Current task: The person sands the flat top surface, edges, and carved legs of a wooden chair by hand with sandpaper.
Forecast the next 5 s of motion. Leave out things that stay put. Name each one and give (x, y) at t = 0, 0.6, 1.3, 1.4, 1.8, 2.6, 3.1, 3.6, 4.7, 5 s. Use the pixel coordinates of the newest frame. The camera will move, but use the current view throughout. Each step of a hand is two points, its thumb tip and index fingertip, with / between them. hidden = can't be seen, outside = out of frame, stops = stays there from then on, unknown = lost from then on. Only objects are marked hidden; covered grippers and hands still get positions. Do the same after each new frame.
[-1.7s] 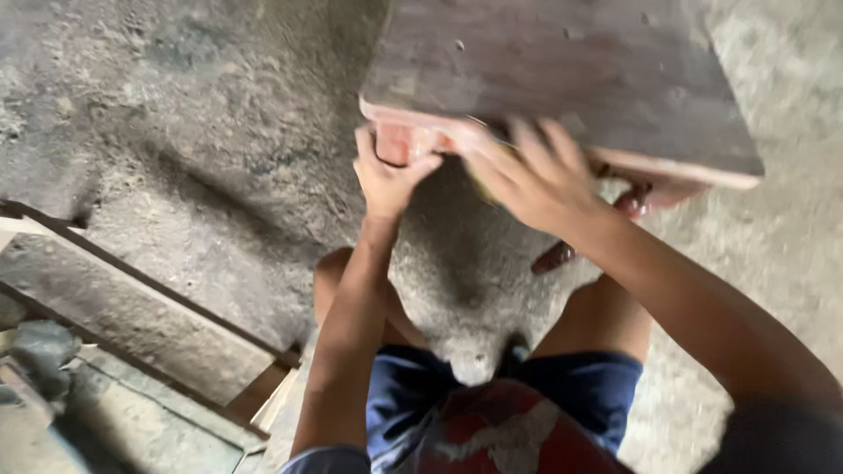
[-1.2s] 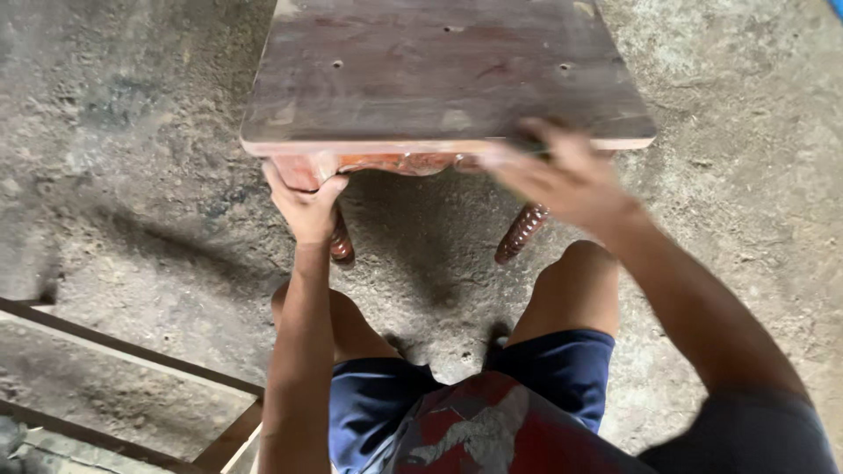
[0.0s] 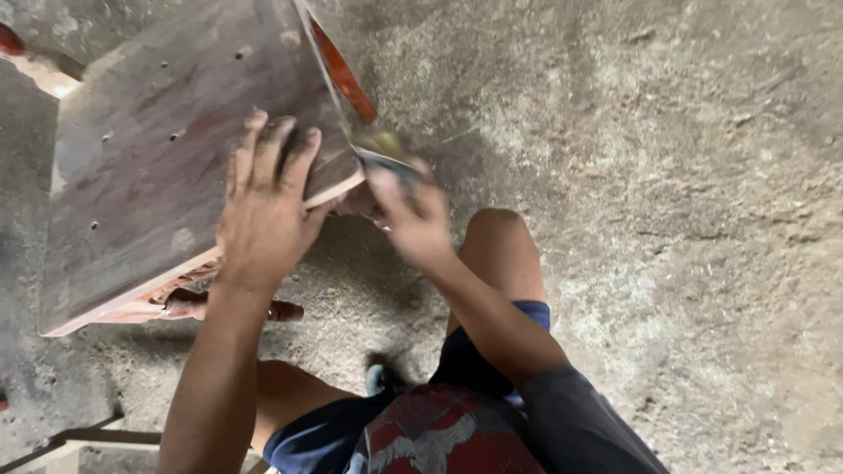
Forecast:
carved wooden chair: (184, 151) (190, 158) (234, 207) (241, 219) stops
folded sandpaper: (387, 161) (388, 176) (410, 216) (403, 219) (400, 221) (383, 293) (227, 294) (204, 323) (125, 284) (102, 289)
left hand: (340, 210)/(314, 140) (327, 210)/(317, 143) (370, 267)/(371, 252) (376, 282)/(379, 270) (370, 307)/(361, 252) (350, 288)/(333, 227) (205, 314)/(165, 246) (164, 305)/(168, 244) (229, 371)/(214, 375) (290, 324)/(269, 334)
right hand: (384, 176)/(372, 167) (378, 177)/(366, 164) (401, 224)/(386, 204) (393, 222)/(378, 204) (371, 208)/(382, 199) (373, 286)/(377, 250) (232, 311)/(234, 299) (206, 342)/(199, 333) (90, 270)/(139, 222) (63, 283)/(98, 231)

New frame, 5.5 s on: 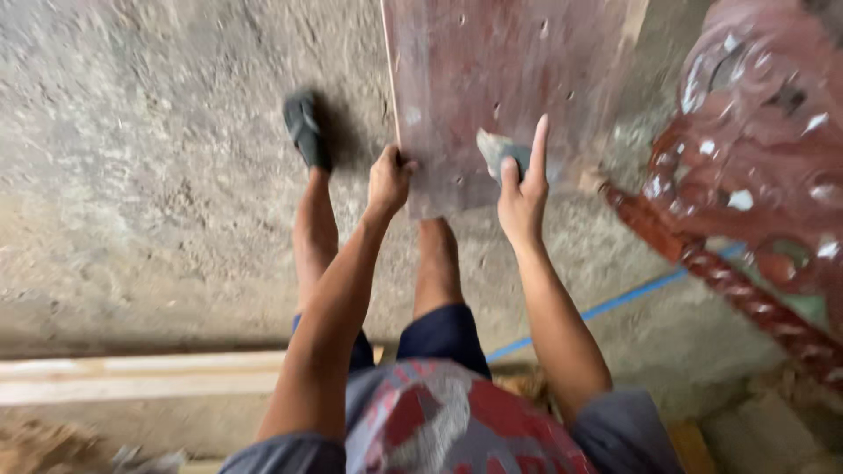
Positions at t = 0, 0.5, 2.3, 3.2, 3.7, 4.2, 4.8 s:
folded sandpaper: (504, 155) (408, 108) hidden (395, 109) (393, 104) (385, 127) (383, 125)
left hand: (413, 161)/(403, 151) (376, 190)/(369, 162) (374, 177)/(373, 183) stops
right hand: (508, 158)/(539, 123) (403, 137)/(392, 115) unknown

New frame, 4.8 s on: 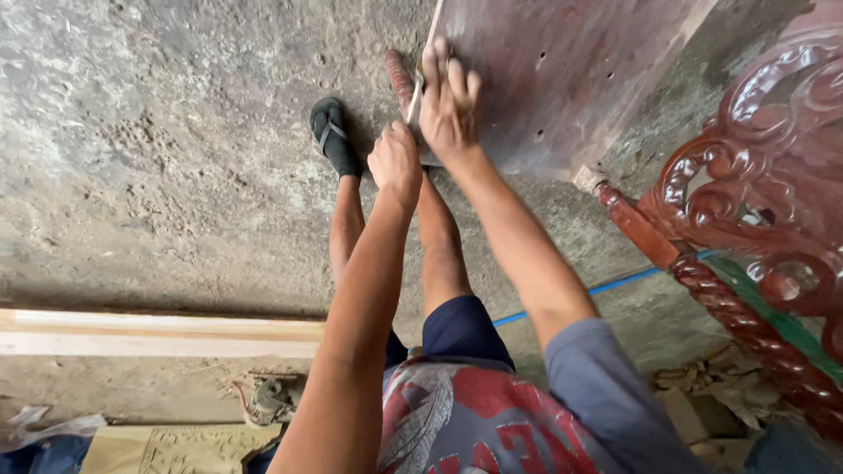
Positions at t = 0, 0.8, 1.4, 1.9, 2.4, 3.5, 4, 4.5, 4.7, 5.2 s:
folded sandpaper: (437, 71) (456, 68) (452, 72) (461, 75) (452, 64) (458, 64) (453, 77) (467, 45) (470, 46) (458, 56)
right hand: (424, 72)/(437, 36) (445, 59)/(461, 19) (444, 62)/(454, 23) (440, 92)/(444, 51) (439, 62)/(446, 31) (441, 71)/(455, 36) (447, 74)/(455, 37) (454, 70)/(458, 35) stops

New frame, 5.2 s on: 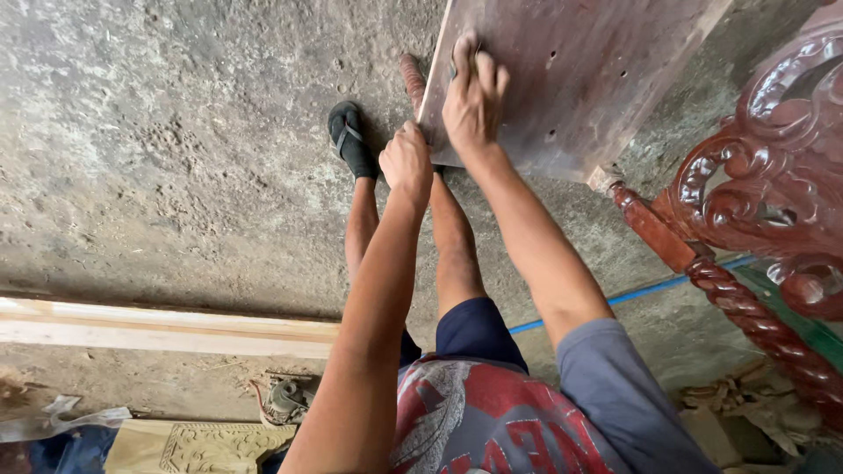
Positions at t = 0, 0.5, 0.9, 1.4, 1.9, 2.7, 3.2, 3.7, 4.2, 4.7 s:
folded sandpaper: (468, 59) (542, 30) outside outside outside outside (614, 1) outside outside (504, 91)
left hand: (423, 143)/(414, 138) (421, 137)/(413, 95) (441, 91)/(439, 25) (443, 95)/(439, 34) (452, 93)/(439, 29) (448, 100)/(434, 27) (451, 107)/(431, 34) (445, 103)/(436, 27) (450, 115)/(431, 37) (447, 92)/(435, 30)
right hand: (464, 71)/(469, 36) (518, 48)/(528, 14) outside outside outside outside outside unknown

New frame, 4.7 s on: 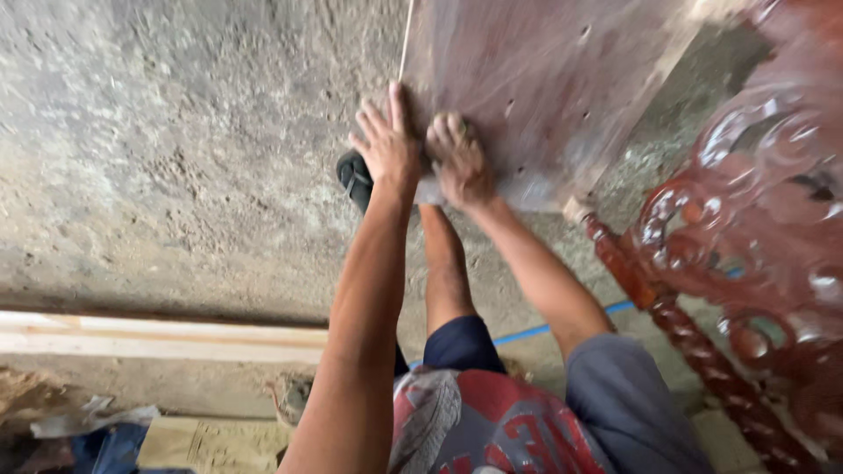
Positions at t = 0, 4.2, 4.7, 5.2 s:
folded sandpaper: (454, 137) (406, 197) (462, 197) (478, 162)
right hand: (441, 139)/(437, 112) (400, 207)/(398, 201) (457, 216)/(452, 207) (455, 178)/(468, 158)

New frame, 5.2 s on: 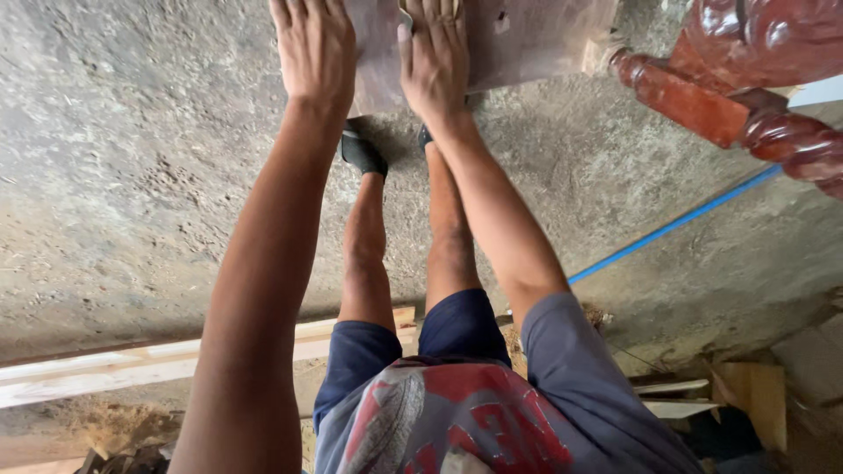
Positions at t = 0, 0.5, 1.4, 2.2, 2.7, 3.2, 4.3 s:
folded sandpaper: (429, 13) (423, 92) (462, 56) outside outside outside outside
left hand: (322, 43)/outside outside outside outside outside outside outside
right hand: (408, 50)/(413, 11) (404, 89)/(407, 50) (437, 55)/(444, 9) outside outside outside outside

